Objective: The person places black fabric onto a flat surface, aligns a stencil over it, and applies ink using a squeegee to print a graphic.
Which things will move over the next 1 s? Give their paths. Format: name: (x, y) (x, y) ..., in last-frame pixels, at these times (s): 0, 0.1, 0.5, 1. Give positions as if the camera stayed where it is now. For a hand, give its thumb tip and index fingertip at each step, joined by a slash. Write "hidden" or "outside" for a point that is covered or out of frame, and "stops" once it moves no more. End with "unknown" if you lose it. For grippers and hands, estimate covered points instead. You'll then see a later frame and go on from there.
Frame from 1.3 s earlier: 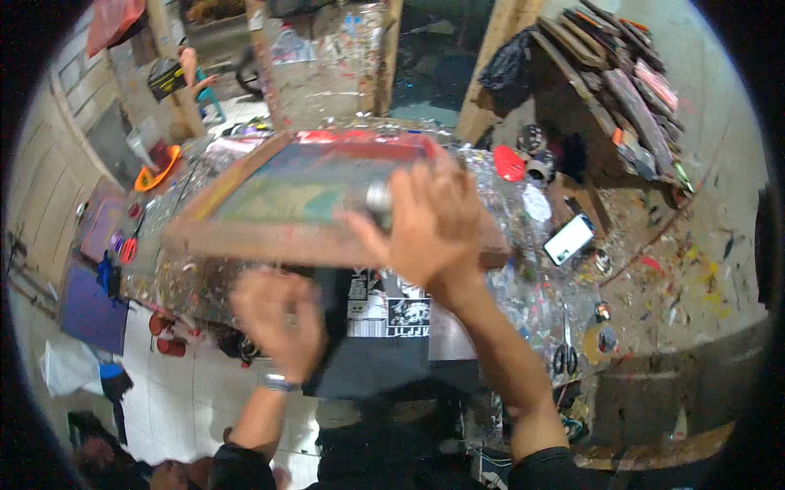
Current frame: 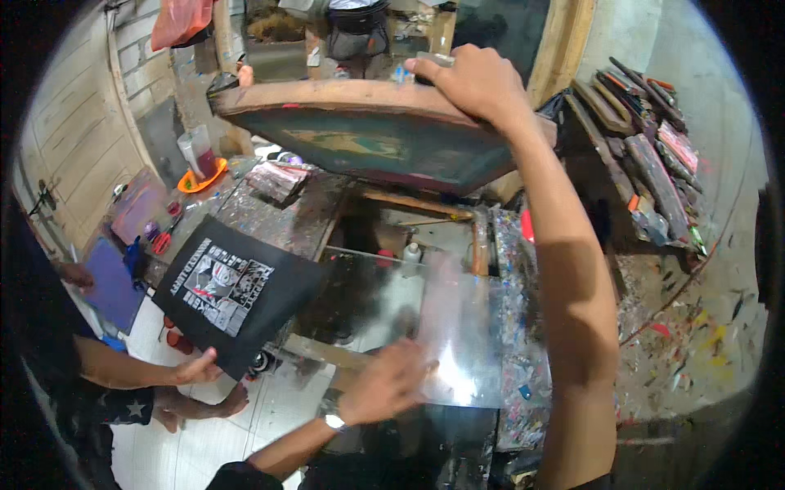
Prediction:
wooden screen printing frame: (380, 135) (377, 130) (380, 156) (361, 195)
clear plastic sheet: (461, 337) (455, 332) (434, 334) (434, 334)
small squeegee: (438, 60) (435, 59) (439, 97) (424, 149)
left hand: (386, 374)/(390, 345) (425, 400)/(433, 370) (328, 336)/(315, 321) (390, 281)/(375, 233)
right hand: (416, 64)/(462, 69) (409, 66)/(456, 74) (408, 100)/(460, 110) (399, 159)/(450, 148)

